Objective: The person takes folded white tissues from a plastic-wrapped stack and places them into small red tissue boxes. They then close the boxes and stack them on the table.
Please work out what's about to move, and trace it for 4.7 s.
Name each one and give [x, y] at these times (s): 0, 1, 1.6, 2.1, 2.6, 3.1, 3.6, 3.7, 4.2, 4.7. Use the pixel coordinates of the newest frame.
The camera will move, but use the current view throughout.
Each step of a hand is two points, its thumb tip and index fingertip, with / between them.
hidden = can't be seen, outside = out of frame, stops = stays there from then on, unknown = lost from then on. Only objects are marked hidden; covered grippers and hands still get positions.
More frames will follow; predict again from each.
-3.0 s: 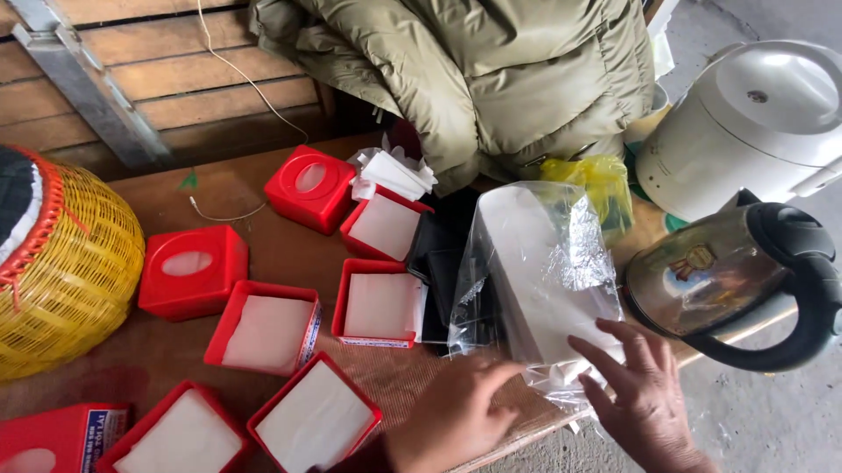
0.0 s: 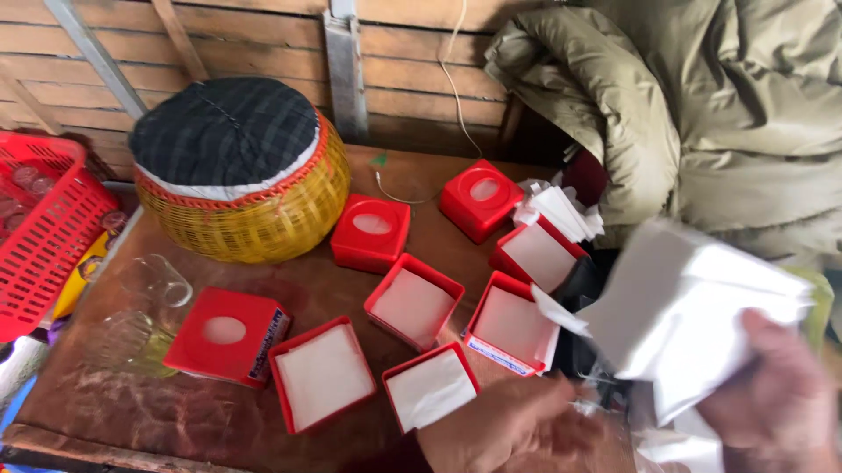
stack of white tissues: [697, 315] [498, 264] [527, 222] [556, 265] [550, 258] [545, 261] [543, 266] [542, 264] [543, 256] [547, 257]
left hand: [571, 386]/[589, 406] [491, 236]/[484, 217] [526, 193]/[521, 181] [568, 223]/[542, 216] [535, 221]/[533, 216] [533, 221]/[534, 213] [527, 212]/[534, 214] [523, 217]/[531, 218] [531, 255]/[531, 227] [521, 208]/[524, 211]
right hand: [748, 324]/[708, 277] [549, 248]/[543, 231] [556, 268]/[568, 278] [588, 280]/[586, 278] [578, 270]/[574, 251] [575, 256]/[574, 246] [568, 250]/[569, 234] [555, 256]/[555, 235] [538, 259]/[563, 233] [610, 288]/[620, 267]

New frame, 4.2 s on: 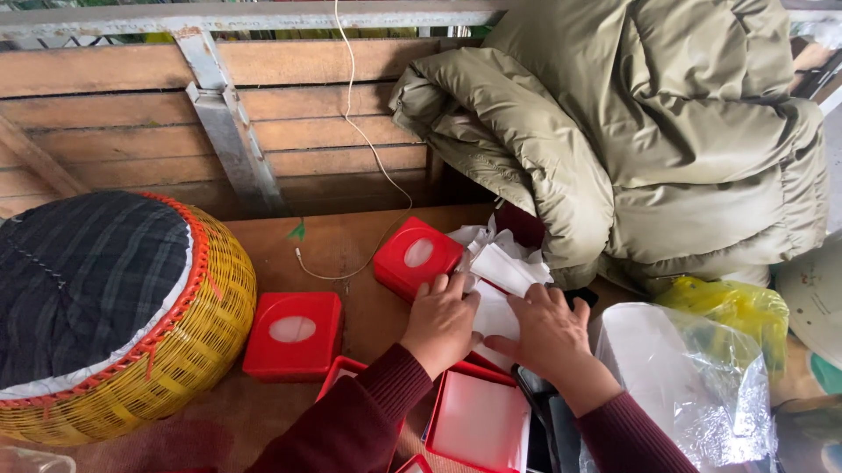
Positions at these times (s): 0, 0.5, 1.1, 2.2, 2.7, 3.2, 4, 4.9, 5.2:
stack of white tissues: hidden hidden hidden hidden outside outside [645, 448] [518, 447] [524, 409]
left hand: [479, 337]/[472, 305] [457, 280]/[462, 279] [542, 366]/[553, 350] outside outside outside [543, 384]/[593, 400] [462, 383]/[470, 380] [480, 441]/[472, 424]
right hand: [487, 343]/[508, 302] [571, 395]/[576, 365] outside outside outside outside [702, 457]/[664, 381] [548, 453]/[483, 397] [549, 385]/[503, 353]

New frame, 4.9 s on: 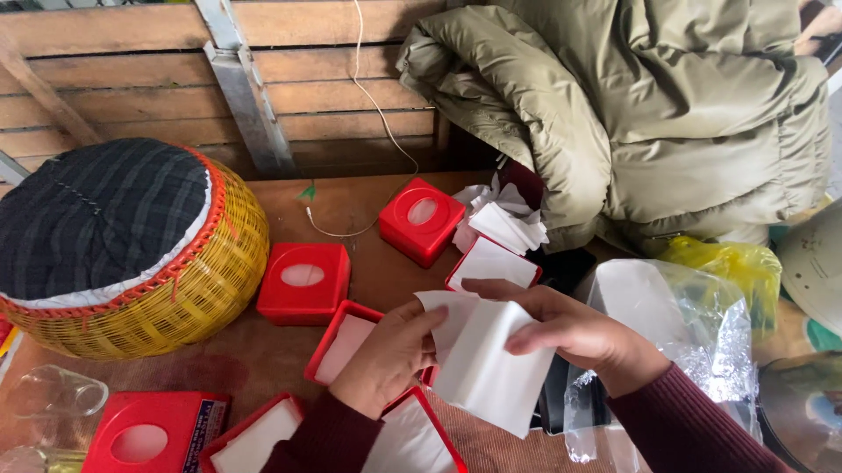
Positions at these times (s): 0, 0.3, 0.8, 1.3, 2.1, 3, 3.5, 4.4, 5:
stack of white tissues: [492, 357] [501, 328] [481, 353] [416, 313] [412, 312] [474, 354] [470, 347] [459, 351] [459, 351]
left hand: [447, 309]/[455, 308] [459, 355]/[453, 340] [462, 346]/[462, 335] [402, 312]/[408, 294] [399, 312]/[405, 295] [447, 340]/[450, 309] [444, 366]/[449, 331] outside/[665, 457] outside/[642, 449]
right hand: [512, 348]/[462, 313] [522, 304]/[486, 284] [473, 327]/[456, 320] [518, 437]/[519, 384] [465, 406]/[459, 376] [495, 396]/[492, 361] [465, 399]/[478, 372] [694, 459]/[697, 426] [655, 456]/[664, 408]

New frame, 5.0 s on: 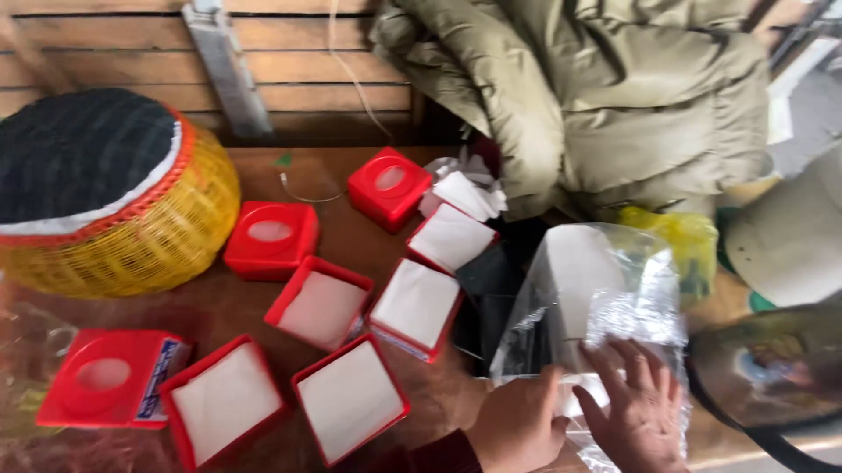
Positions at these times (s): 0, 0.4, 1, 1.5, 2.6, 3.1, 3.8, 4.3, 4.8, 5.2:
stack of white tissues: hidden hidden hidden [598, 362] [609, 377] [741, 435] [513, 289] [351, 278] [316, 271] [320, 290]
left hand: [564, 423]/[561, 377] [569, 411]/[564, 349] [561, 395]/[577, 337] [563, 387]/[572, 341] [564, 380]/[580, 343] [559, 380]/[573, 338] [392, 465]/[414, 461] [254, 344]/[312, 319] [252, 275]/[248, 231] [273, 270]/[276, 249]
right hand: [578, 390]/[587, 346] [578, 390]/[586, 340] [591, 391]/[591, 348] [591, 383]/[595, 347] [602, 384]/[595, 359] [836, 458]/[815, 389] [545, 287]/[527, 243] [336, 261]/[343, 214] [287, 239]/[296, 233] [309, 281]/[315, 263]

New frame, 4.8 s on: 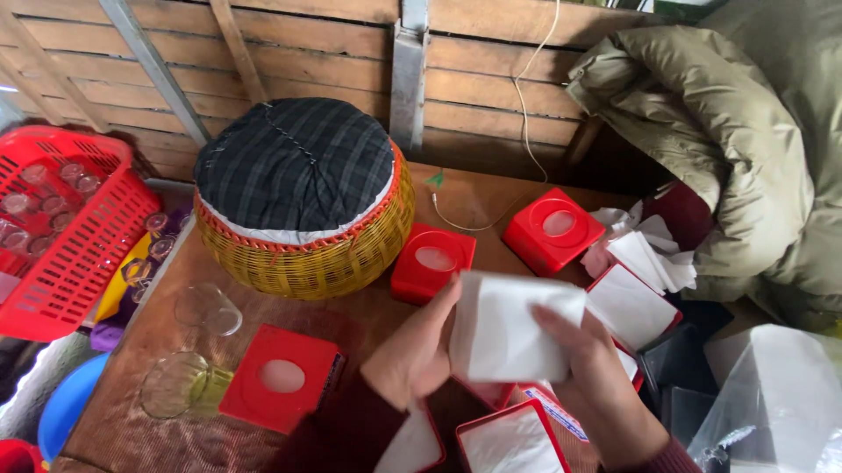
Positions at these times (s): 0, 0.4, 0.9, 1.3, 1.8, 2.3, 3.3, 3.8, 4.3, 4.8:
stack of white tissues: [517, 328] [502, 342] [494, 355] [493, 348] [481, 349] stops
black square lid: [695, 418] [695, 418] [695, 418] [695, 418] [695, 418] [697, 423] outside outside outside outside
left hand: [471, 327]/[468, 276] [480, 320]/[473, 292] [472, 325]/[467, 311] [475, 360]/[469, 349] [413, 387]/[415, 374] outside/[409, 458] outside outside outside/[458, 439] outside/[461, 437]
right hand: [537, 307]/[528, 294] [527, 346]/[522, 321] [535, 385]/[521, 354] [506, 391]/[511, 388] [649, 446]/[678, 422] [677, 462]/[693, 454] outside outside/[472, 429] outside/[488, 448] outside/[488, 447]

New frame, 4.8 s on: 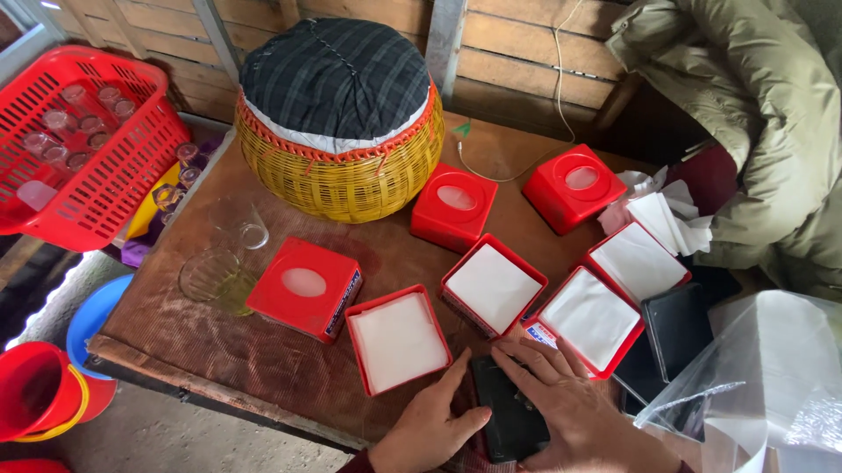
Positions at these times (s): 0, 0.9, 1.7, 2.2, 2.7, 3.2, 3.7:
red tissue box with labels: [513, 405] [508, 406] [575, 404] [605, 338] [580, 325] [634, 323] [623, 298]
black square lid: [513, 407] [511, 405] outside [684, 342] [643, 315] [702, 314] [678, 300]
left hand: [485, 410]/[466, 350] [488, 404]/[465, 347] [591, 470]/[596, 361] [614, 360]/[587, 280] [584, 346]/[557, 278] [611, 368]/[578, 281] [612, 358]/[568, 260]
right hand: outside/[493, 351] [489, 469]/[483, 354] [642, 470]/[612, 352] [709, 374]/[655, 294] [665, 364]/[629, 299] [786, 351]/[686, 287] [684, 347]/[656, 312]

